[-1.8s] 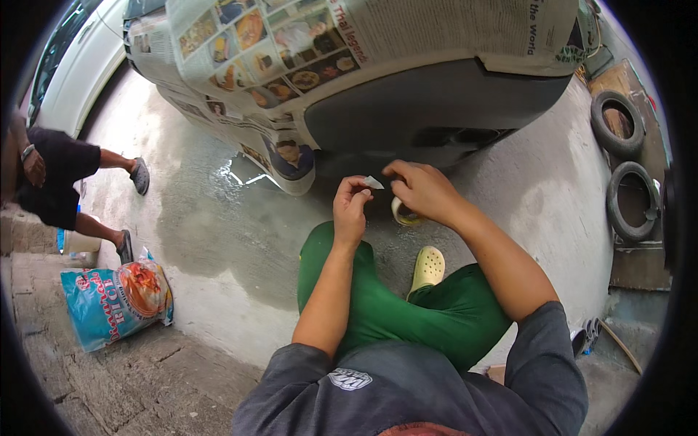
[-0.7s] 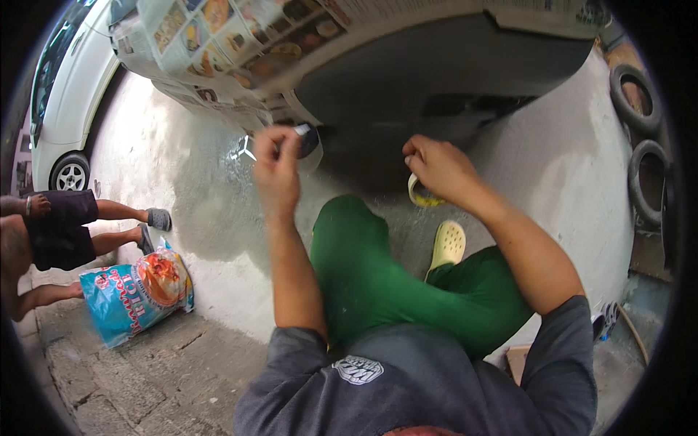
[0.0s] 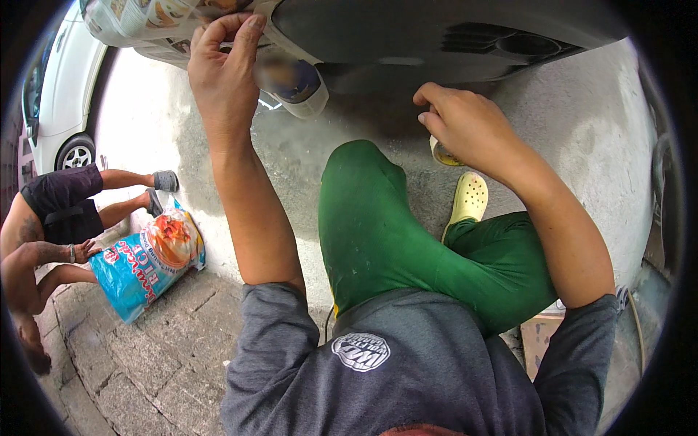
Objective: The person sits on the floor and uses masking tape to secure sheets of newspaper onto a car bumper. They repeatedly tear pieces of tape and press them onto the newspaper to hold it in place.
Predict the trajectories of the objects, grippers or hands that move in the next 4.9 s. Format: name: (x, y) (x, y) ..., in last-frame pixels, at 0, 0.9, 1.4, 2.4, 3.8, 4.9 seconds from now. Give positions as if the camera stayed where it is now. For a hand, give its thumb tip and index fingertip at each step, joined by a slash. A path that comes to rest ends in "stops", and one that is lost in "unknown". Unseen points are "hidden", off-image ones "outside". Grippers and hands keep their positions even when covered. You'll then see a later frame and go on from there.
masking tape roll: (445, 153) (446, 147) (445, 149) (444, 147) (449, 150) (506, 104)
left hand: (260, 21)/(255, 22) (253, 22)/(250, 20) (258, 16)/(262, 21) (259, 13)/(259, 25) (305, 15)/(177, 44) (476, 119)/(477, 99)
right hand: (427, 114)/(425, 102) (428, 112)/(426, 98) (427, 112)/(426, 98) (427, 114)/(424, 97) (425, 123)/(424, 105) (491, 132)/(495, 119)

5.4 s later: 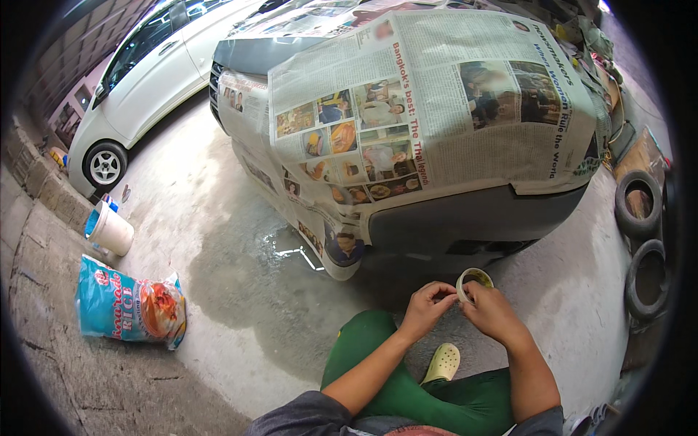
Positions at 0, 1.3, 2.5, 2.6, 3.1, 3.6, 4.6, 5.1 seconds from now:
masking tape roll: (474, 286) (450, 278) (465, 286) (465, 285) (465, 288) (465, 288) (456, 296) (441, 281)
left hand: (453, 296)/(453, 291) (437, 285)/(436, 283) (356, 208)/(355, 206) (355, 205)/(354, 204) (347, 210)/(340, 192) (357, 205)/(354, 204) (374, 218)/(314, 186) (379, 258)/(359, 242)
right hand: (463, 304)/(466, 297) (446, 290)/(446, 284) (461, 301)/(461, 294) (461, 301)/(461, 294) (460, 302)/(460, 293) (461, 303)/(461, 295) (451, 311)/(452, 304) (437, 303)/(437, 291)

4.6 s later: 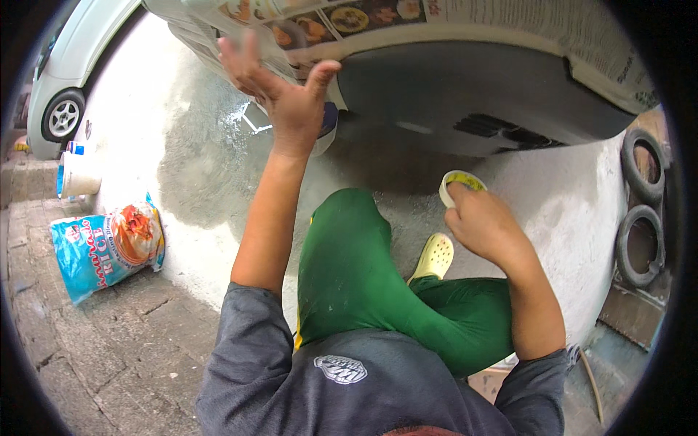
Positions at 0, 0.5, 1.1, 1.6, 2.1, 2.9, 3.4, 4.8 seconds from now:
masking tape roll: (462, 189) (447, 166) (439, 169) (443, 175) (440, 185) (429, 185) (417, 115) (403, 87)
small piece of masking tape: hidden hidden hidden hidden hidden (411, 134) (373, 67) hidden
left hand: (347, 71)/(247, 34) (357, 128)/(328, 106) (414, 186)/(411, 175) (416, 192)/(413, 185) (411, 201)/(410, 198) (386, 144)/(392, 130) (365, 82)/(354, 70) (336, 47)/(315, 46)
right hand: (456, 208)/(456, 198) (440, 198)/(440, 179) (433, 203)/(435, 193) (434, 210)/(436, 199) (437, 217)/(443, 215) (421, 154)/(437, 145) (384, 59)/(402, 57) (381, 31)/(398, 31)

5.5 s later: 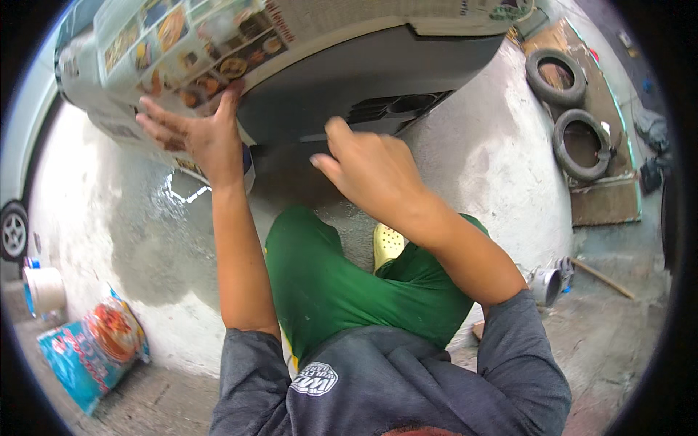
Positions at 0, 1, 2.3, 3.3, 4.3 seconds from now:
masking tape roll: hidden (460, 161) (428, 163) (425, 166) (421, 165)
small piece of masking tape: hidden hidden hidden (398, 169) (419, 173)
left hand: (241, 85)/(142, 101) (432, 168)/(431, 162) (405, 166)/(403, 164) (395, 166)/(396, 151) (416, 177)/(414, 171)
right hand: (323, 162)/(344, 146) (448, 185)/(451, 167) (423, 180)/(427, 163) (418, 181)/(418, 182) (428, 172)/(420, 180)

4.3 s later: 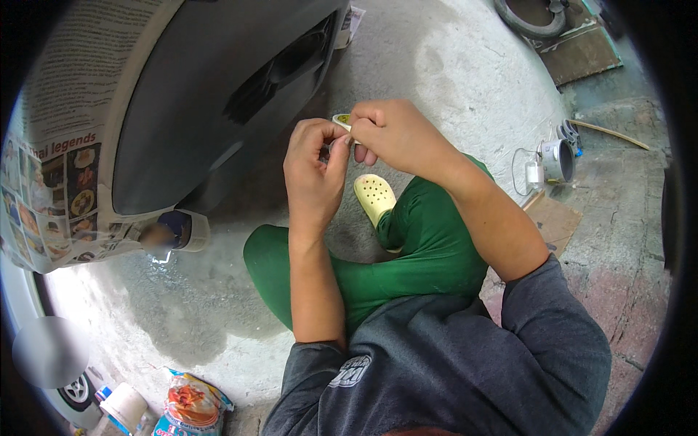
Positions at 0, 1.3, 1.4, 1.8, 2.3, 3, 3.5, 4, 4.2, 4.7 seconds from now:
masking tape roll: (345, 122) (345, 173) (338, 147) (324, 126) (333, 137) (328, 139) (329, 138) stops
small piece of masking tape: (347, 133) (323, 106) (335, 106) outside outside outside outside outside outside outside
left hand: (345, 140)/(339, 134) (310, 130)/(303, 87) (301, 117)/(294, 83) (289, 72)/(255, 16) (301, 90)/(277, 39) (296, 93)/(284, 44) (299, 91)/(288, 46) (298, 92)/(289, 48) (300, 91)/(290, 49) (304, 90)/(296, 48)
right hand: (355, 128)/(354, 139) (337, 108)/(338, 109) (349, 105)/(352, 104) outside outside outside outside outside outside outside

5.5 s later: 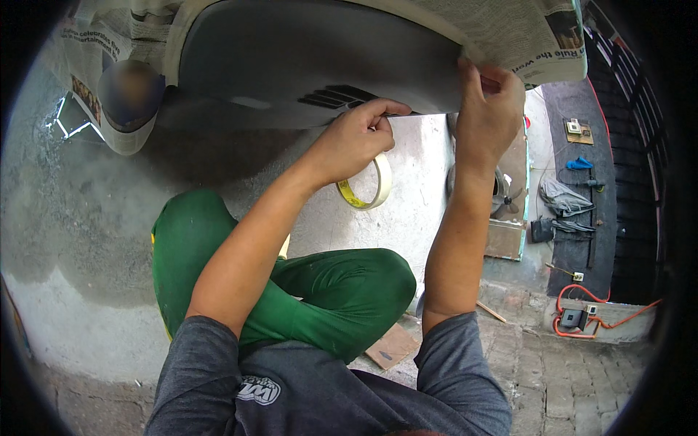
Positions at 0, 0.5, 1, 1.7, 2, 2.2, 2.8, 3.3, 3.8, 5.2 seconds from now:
masking tape roll: (365, 181) (364, 183) (360, 183) (435, 178) (501, 171) (504, 150) (560, 142) (586, 152) (548, 46) (592, 113)
newspaper sheet with food photos: (491, 22) (491, 22) (491, 22) (491, 22) (491, 22) (491, 22) (491, 22) (491, 22) outside (358, 65)
left hand: (390, 143)/(401, 115) (389, 147)/(401, 120) (386, 148)/(398, 121) (456, 133)/(444, 59) (453, 75)/(454, 64) (446, 59)/(453, 58) (607, 236)/(589, 242) unknown
right hand: (470, 64)/(482, 73) (466, 70)/(474, 72) (469, 70)/(483, 92) (475, 161)/(461, 147) (501, 178)/(511, 160) (492, 188)/(511, 163) (554, 148)/(552, 127) (585, 160)/(576, 132) (540, 29)/(525, 29) (592, 122)/(575, 111)

